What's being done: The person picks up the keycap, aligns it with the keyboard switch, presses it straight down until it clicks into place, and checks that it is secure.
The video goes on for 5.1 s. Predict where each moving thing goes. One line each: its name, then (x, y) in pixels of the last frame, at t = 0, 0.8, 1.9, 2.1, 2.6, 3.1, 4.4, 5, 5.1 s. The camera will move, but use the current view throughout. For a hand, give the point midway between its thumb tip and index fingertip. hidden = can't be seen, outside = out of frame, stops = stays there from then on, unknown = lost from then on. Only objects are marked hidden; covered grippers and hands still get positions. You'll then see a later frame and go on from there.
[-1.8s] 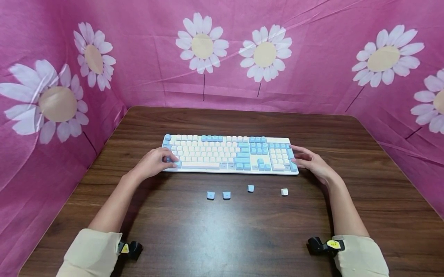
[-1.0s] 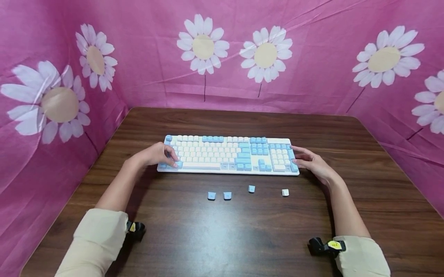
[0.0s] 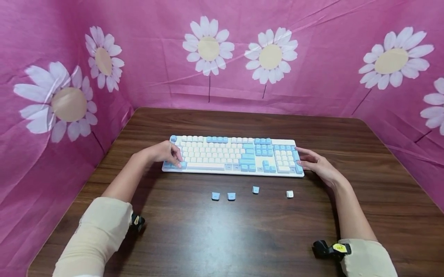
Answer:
left hand: (183, 166) (183, 166) (173, 148) stops
right hand: (303, 155) (303, 155) (304, 156) (303, 155) (302, 156) (302, 156) (246, 164) (223, 186) (221, 189)

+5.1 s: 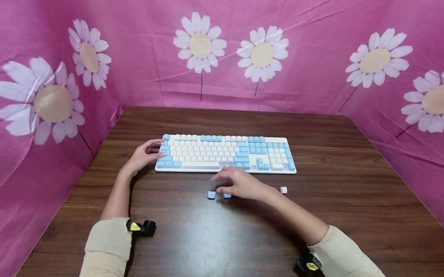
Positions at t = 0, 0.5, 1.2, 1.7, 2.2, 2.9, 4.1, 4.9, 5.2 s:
light blue keycap: (212, 195) (212, 195) (210, 194) (212, 189) (219, 175) (223, 166) stops
right hand: (217, 188) (214, 197) (213, 197) (214, 192) (221, 177) (226, 168) stops

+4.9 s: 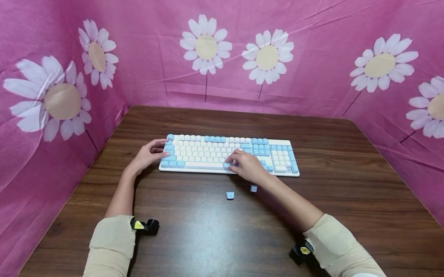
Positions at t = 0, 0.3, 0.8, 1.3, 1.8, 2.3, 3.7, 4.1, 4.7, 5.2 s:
right hand: (231, 167) (231, 168) (230, 167) (232, 168) (232, 168) (232, 168) (233, 170) (233, 168) (234, 170) (236, 186)

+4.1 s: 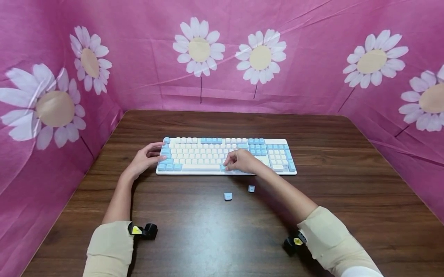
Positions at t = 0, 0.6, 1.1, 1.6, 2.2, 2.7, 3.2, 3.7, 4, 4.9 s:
light blue keycap: (228, 196) (228, 196) (228, 196) (228, 196) (228, 196) (227, 193) (228, 182) (230, 175) (232, 171) (232, 168)
right hand: (229, 169) (231, 171) (233, 187) (232, 198) (231, 199) (231, 196) (232, 184) (233, 177) (235, 173) (235, 169)

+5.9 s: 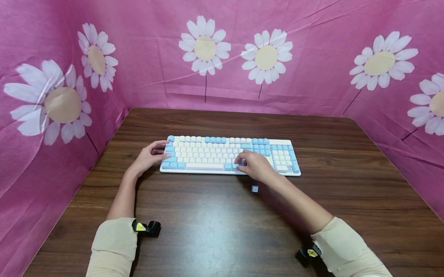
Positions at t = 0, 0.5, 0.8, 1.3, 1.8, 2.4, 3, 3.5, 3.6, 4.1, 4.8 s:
right hand: (240, 167) (240, 168) (241, 168) (241, 168) (241, 168) (241, 169) (242, 168) (244, 168) (246, 168) (255, 174) (260, 185)

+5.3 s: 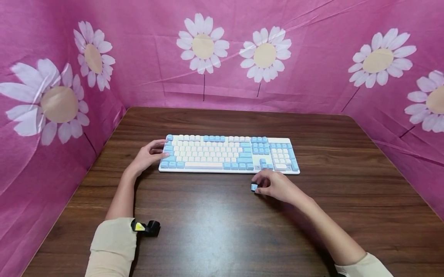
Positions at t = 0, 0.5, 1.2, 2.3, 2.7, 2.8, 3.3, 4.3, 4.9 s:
small light blue keycap: (255, 187) (254, 187) (254, 184) (259, 165) stops
right hand: (259, 189) (259, 191) (259, 187) (264, 167) stops

